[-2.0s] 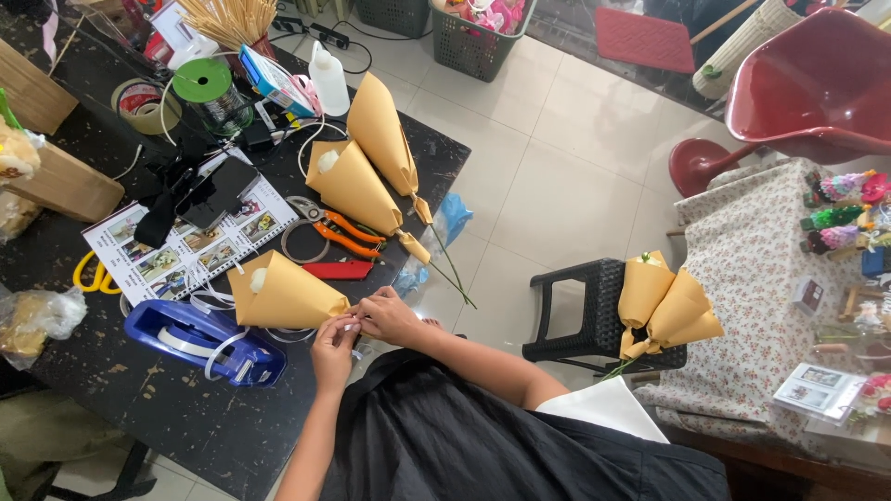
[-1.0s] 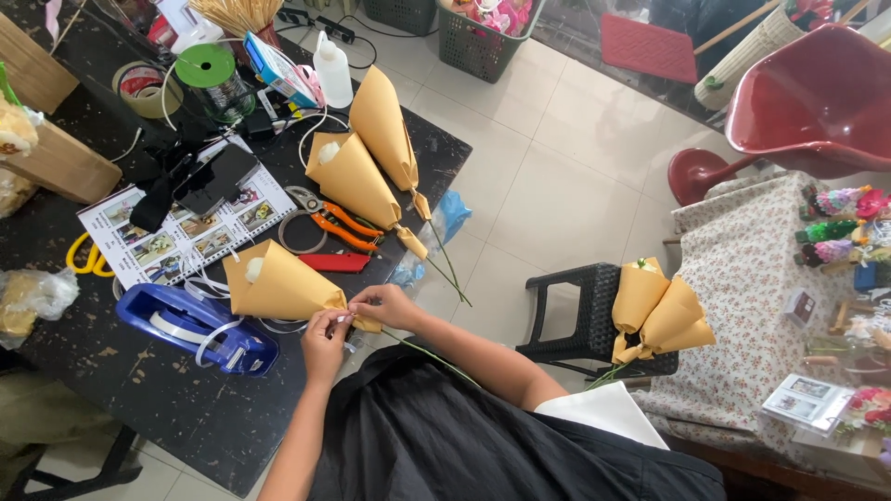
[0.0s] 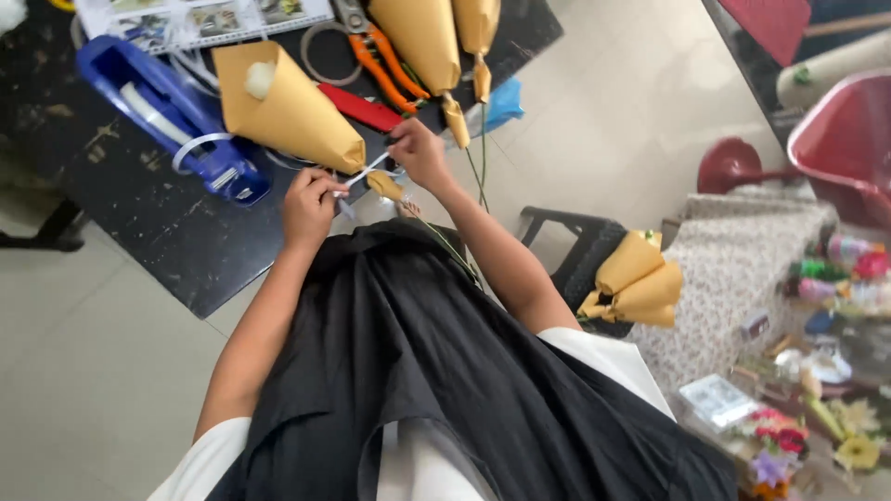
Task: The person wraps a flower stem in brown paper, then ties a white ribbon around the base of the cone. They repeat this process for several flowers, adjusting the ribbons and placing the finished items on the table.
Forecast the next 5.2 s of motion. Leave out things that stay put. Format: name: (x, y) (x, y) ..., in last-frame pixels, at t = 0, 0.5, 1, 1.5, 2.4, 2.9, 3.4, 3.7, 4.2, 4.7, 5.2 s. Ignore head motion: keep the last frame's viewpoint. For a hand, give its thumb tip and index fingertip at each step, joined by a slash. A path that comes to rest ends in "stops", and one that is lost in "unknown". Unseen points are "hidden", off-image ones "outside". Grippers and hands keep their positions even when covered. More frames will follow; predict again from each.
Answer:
white flower in brown paper cone: (303, 118) (303, 118) (303, 118) (303, 118) (311, 112) (306, 95) (276, 14) stops
thin white ribbon: (368, 170) (364, 173) (366, 177) (369, 179) (376, 163) (341, 89) stops
thin white ribbon: hidden hidden hidden hidden hidden hidden hidden hidden (259, 87) (351, 159) (314, 221)
left hand: (333, 183)/(343, 190) (347, 201)/(335, 182) (370, 217)/(376, 208) (350, 207)/(349, 202) (368, 184)/(374, 170) (335, 182)/(334, 166) (329, 182)/(330, 173) (314, 171)/(313, 153) (257, 65)/(239, 85) (354, 163)/(343, 153) (327, 232)/(334, 203)
right hand: (389, 151)/(392, 135) (382, 165)/(389, 134) (400, 179)/(393, 159) (401, 206)/(409, 201) (389, 197)/(396, 185) (404, 178)/(408, 172) (372, 120)/(375, 117) (374, 136)/(376, 121) (418, 122)/(418, 110) (377, 148)/(367, 112) (443, 109)/(464, 82)

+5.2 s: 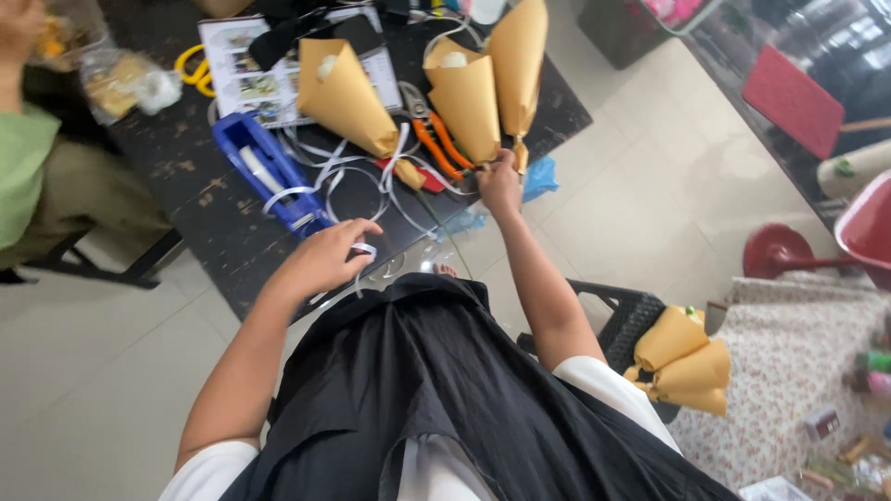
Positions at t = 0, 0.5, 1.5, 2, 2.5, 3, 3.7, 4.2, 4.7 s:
white flower in brown paper cone: (468, 106) (475, 91) (464, 64) (329, 157) (315, 180) (316, 186) (300, 194) stops
thin white ribbon: (361, 252) (304, 255) (282, 293) (281, 299) (282, 309) (288, 301) (292, 304) (241, 276) (231, 268)
left hand: (370, 262)/(379, 238) (334, 250)/(276, 232) (279, 229)/(238, 231) (274, 252)/(208, 239) (246, 327)/(246, 320) (275, 307)/(275, 305) (284, 314)/(285, 313) (139, 328)/(158, 330) (83, 335)/(95, 328)
right hand: (478, 175)/(498, 154) (481, 158)/(505, 142) (473, 163)/(495, 145) (377, 228)/(389, 204) (370, 242)/(378, 216) (369, 261)/(380, 222) (306, 299)/(303, 295) (343, 223)/(343, 220) (368, 204)/(367, 204)

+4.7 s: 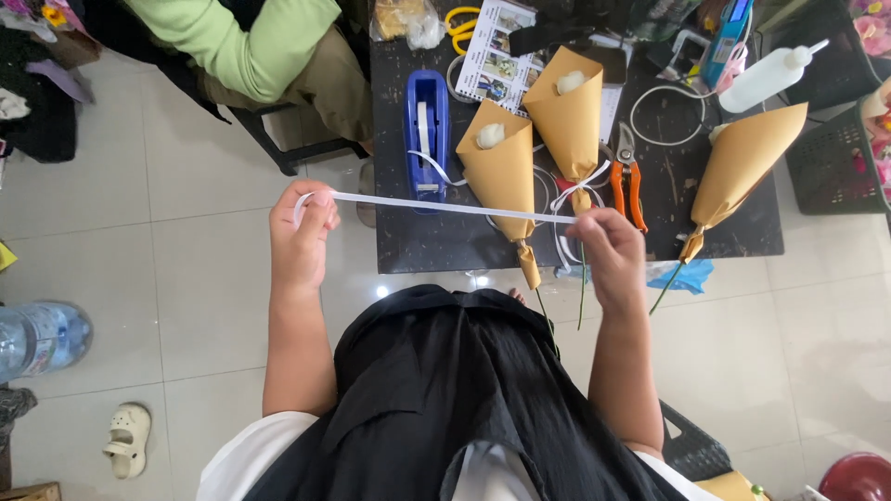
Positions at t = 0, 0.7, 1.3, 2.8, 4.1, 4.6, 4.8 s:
thin white ribbon: (448, 207) (465, 227) (511, 233) (519, 254) (507, 243) (503, 234) (506, 236)
left hand: (326, 196)/(334, 196) (294, 195)/(316, 198) (325, 183)/(340, 185) (510, 246)/(514, 242) (497, 248)/(499, 239) (506, 237)/(491, 226) (495, 238)/(487, 225)
right hand: (582, 218)/(577, 217) (649, 266)/(636, 263) (708, 282)/(700, 284) (522, 261)/(521, 260) (524, 233)/(519, 234) (503, 237)/(501, 234) (497, 238)/(500, 234)

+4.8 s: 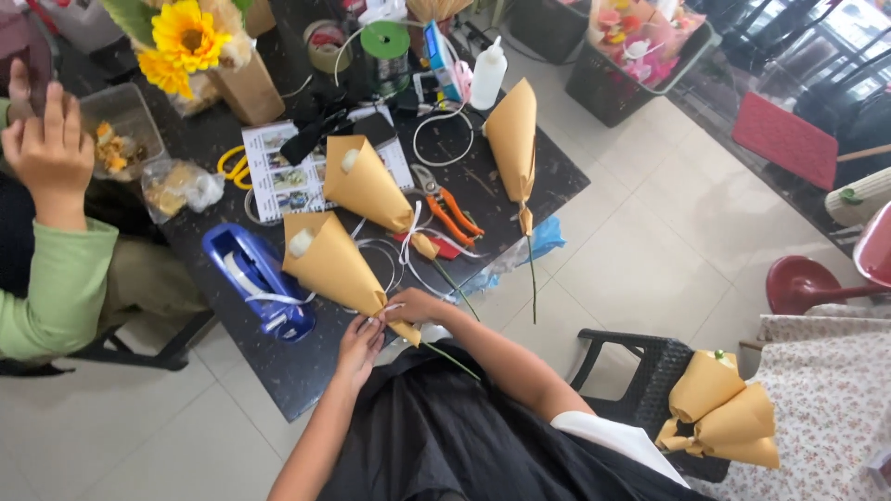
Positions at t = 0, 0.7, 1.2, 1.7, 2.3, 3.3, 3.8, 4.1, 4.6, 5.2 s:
thin white ribbon: (388, 310) (373, 322) (351, 337) (321, 348) (319, 350) (375, 313) (379, 309) (375, 310) (379, 315) (382, 318)
left hand: (380, 318)/(370, 310) (366, 333)/(365, 325) (313, 363)/(326, 351) (263, 390)/(267, 372) (382, 321)/(371, 315) (372, 320)/(368, 319) (370, 316)/(369, 317) (360, 322)/(364, 320) (335, 364)/(343, 349) (305, 375)/(315, 378)
right hand: (380, 319)/(383, 312) (378, 313)/(389, 321) (380, 314)/(385, 317) (381, 311)/(388, 311) (383, 310)/(387, 304) (397, 301)/(399, 297) (394, 294)/(398, 294) (398, 294)/(401, 293) (425, 287)/(422, 282) (453, 268)/(438, 268)

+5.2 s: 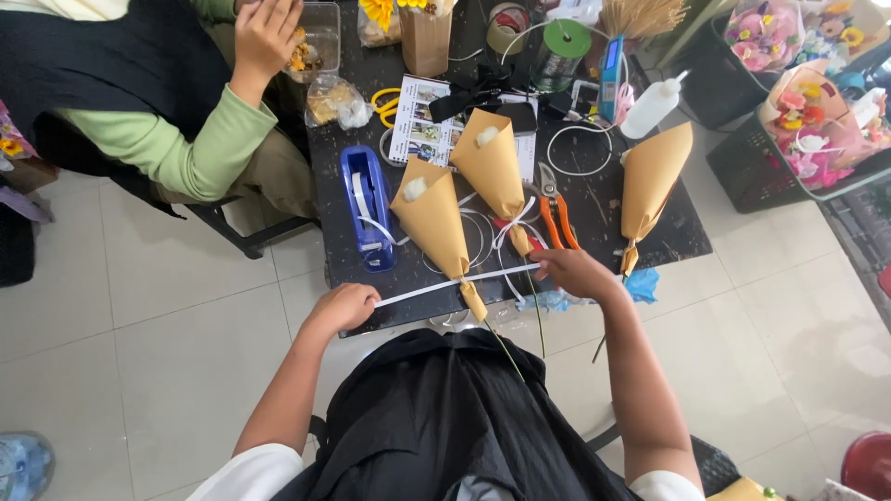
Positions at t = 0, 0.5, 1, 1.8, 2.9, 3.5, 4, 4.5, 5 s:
thin white ribbon: (459, 281) (463, 281) (463, 284) (490, 278) (492, 257) (477, 259) (473, 268) (470, 284) (463, 283)
left hand: (372, 299)/(377, 307) (359, 313)/(360, 318) (331, 311)/(334, 316) (461, 258)/(470, 257) (490, 256)/(490, 268) (475, 249)/(484, 264) (476, 266)/(467, 266) (471, 270)/(477, 269) (471, 273)/(478, 274)
right hand: (547, 264)/(530, 259) (552, 256)/(543, 246) (559, 253)/(559, 253) (482, 289)/(492, 289) (476, 257)/(484, 254) (508, 278)/(494, 257) (482, 302)/(480, 295) (469, 280)/(465, 255) (478, 268)/(466, 256)

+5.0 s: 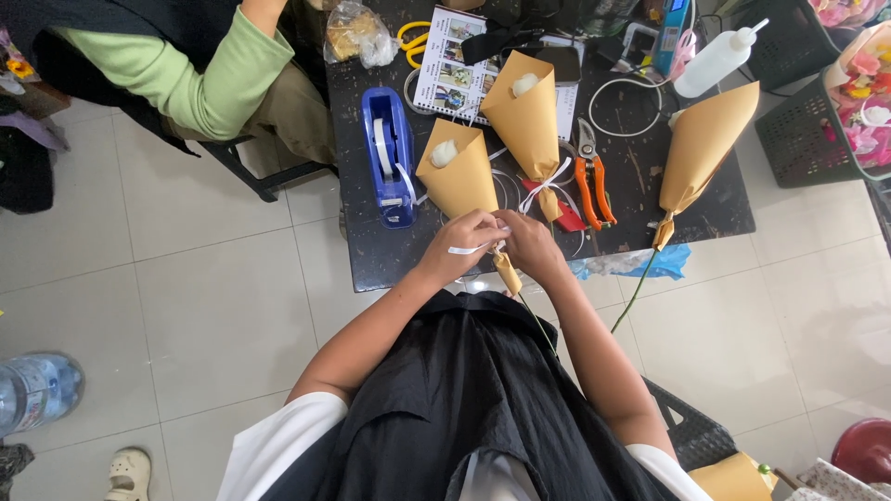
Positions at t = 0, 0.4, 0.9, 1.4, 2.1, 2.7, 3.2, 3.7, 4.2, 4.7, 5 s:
left hand: (497, 238)/(504, 239) (495, 237)/(500, 237) (494, 238)/(500, 240) (449, 240)/(456, 237) (405, 253)/(419, 240) (490, 257)/(491, 254) (480, 264)/(487, 255) (480, 263)/(486, 256) (477, 261)/(482, 260) stops
right hand: (504, 232)/(492, 218) (503, 245)/(495, 225) (510, 240)/(511, 235) (560, 222)/(563, 218) (547, 232)/(544, 224) (508, 243)/(507, 238) (516, 236)/(513, 234) (522, 231)/(517, 230) (528, 232)/(525, 234) stops

